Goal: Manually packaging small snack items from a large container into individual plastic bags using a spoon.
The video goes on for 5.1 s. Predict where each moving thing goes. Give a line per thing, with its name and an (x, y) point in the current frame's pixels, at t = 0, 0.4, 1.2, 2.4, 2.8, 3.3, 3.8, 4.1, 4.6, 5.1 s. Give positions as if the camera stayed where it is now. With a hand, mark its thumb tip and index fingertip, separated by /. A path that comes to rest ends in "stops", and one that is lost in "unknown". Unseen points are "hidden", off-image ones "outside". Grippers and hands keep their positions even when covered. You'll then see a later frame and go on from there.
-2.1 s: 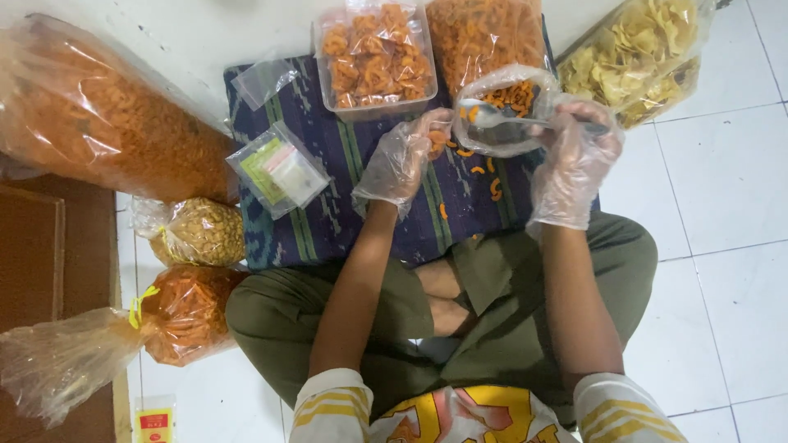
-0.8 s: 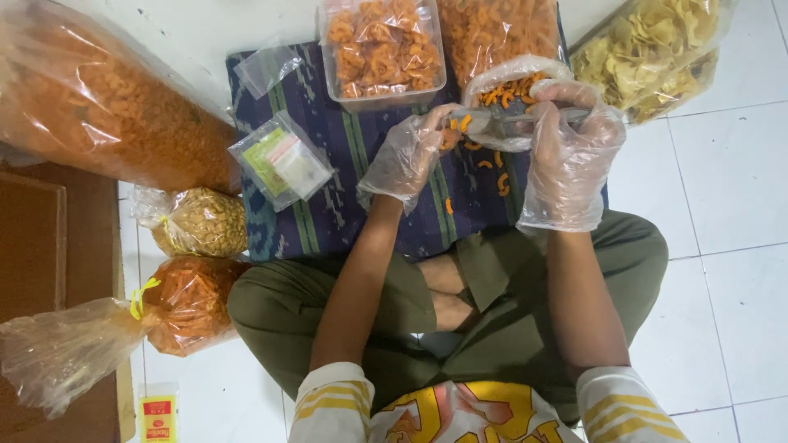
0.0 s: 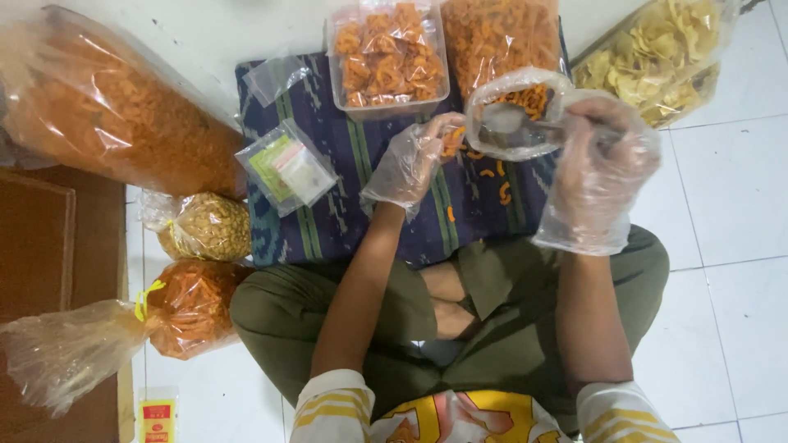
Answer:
metal spoon: (532, 122) (529, 126) (538, 143) stops
small plastic bag of orange snacks: (452, 140) (444, 136) (442, 143) (444, 146) (444, 150) (446, 155) (448, 152) (441, 149) (441, 154) (440, 157)
left hand: (436, 136)/(452, 112) (439, 136)/(455, 109) (426, 143)/(445, 117) (439, 121)/(439, 127) (435, 122)/(438, 131) (451, 130)/(449, 131) (448, 128)/(448, 133) (441, 126)/(449, 127) (449, 128)/(449, 126) (446, 132)/(447, 129)
right hand: (563, 112)/(557, 109) (548, 118)/(544, 118) (461, 137)/(455, 120) (461, 135)/(465, 128) (461, 133)/(467, 125) (456, 139)/(459, 134) (465, 128)/(466, 125) (453, 131)/(455, 126) (461, 130)/(460, 128) (457, 135)/(454, 132)

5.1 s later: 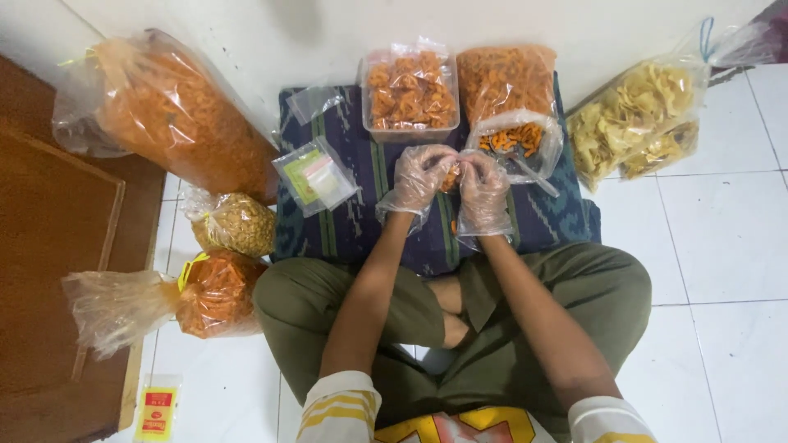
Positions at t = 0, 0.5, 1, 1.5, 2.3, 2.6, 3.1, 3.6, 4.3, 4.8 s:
small plastic bag of orange snacks: (451, 176) (448, 177) (449, 180) (449, 175) (443, 168) (449, 143) hidden hidden hidden hidden
left hand: (457, 156)/(458, 153) (458, 158)/(459, 156) (457, 158)/(460, 157) (454, 154)/(458, 152) (430, 153)/(437, 145) (432, 163)/(439, 149) (434, 169)/(439, 147) (435, 169)/(444, 152) (426, 185)/(428, 186) (290, 177)/(287, 170)
right hand: (465, 160)/(463, 156) (464, 161)/(463, 159) (463, 161)/(462, 159) (463, 159)/(463, 158) (462, 155)/(462, 155) (468, 126)/(470, 124) (436, 31)/(425, 45) (402, 47)/(402, 52) (332, 130)/(324, 122) (333, 149)/(315, 146)

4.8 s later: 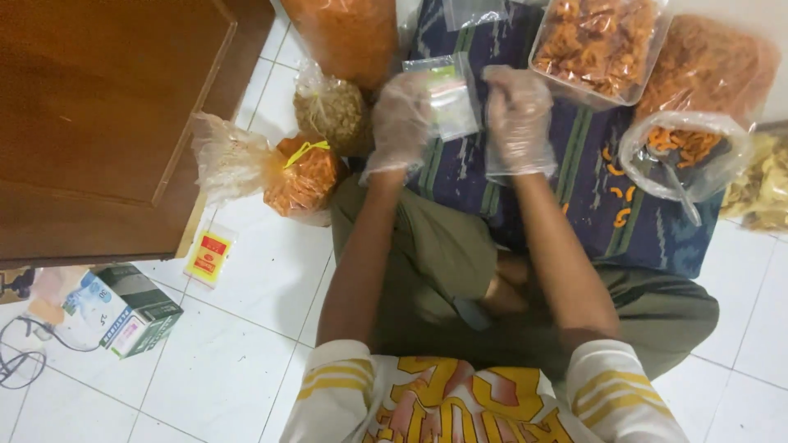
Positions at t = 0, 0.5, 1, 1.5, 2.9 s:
small empty clear plastic bag: hidden hidden (450, 106) (449, 113) (600, 156)
left hand: (428, 96)/(426, 86) (430, 90)/(409, 73) (437, 87)/(428, 82) (433, 90)/(431, 94) (617, 123)/(609, 136)
right hand: (504, 88)/(488, 77) (448, 118)/(458, 98) (450, 112)/(466, 92) (466, 104)/(475, 91) (631, 140)/(620, 142)

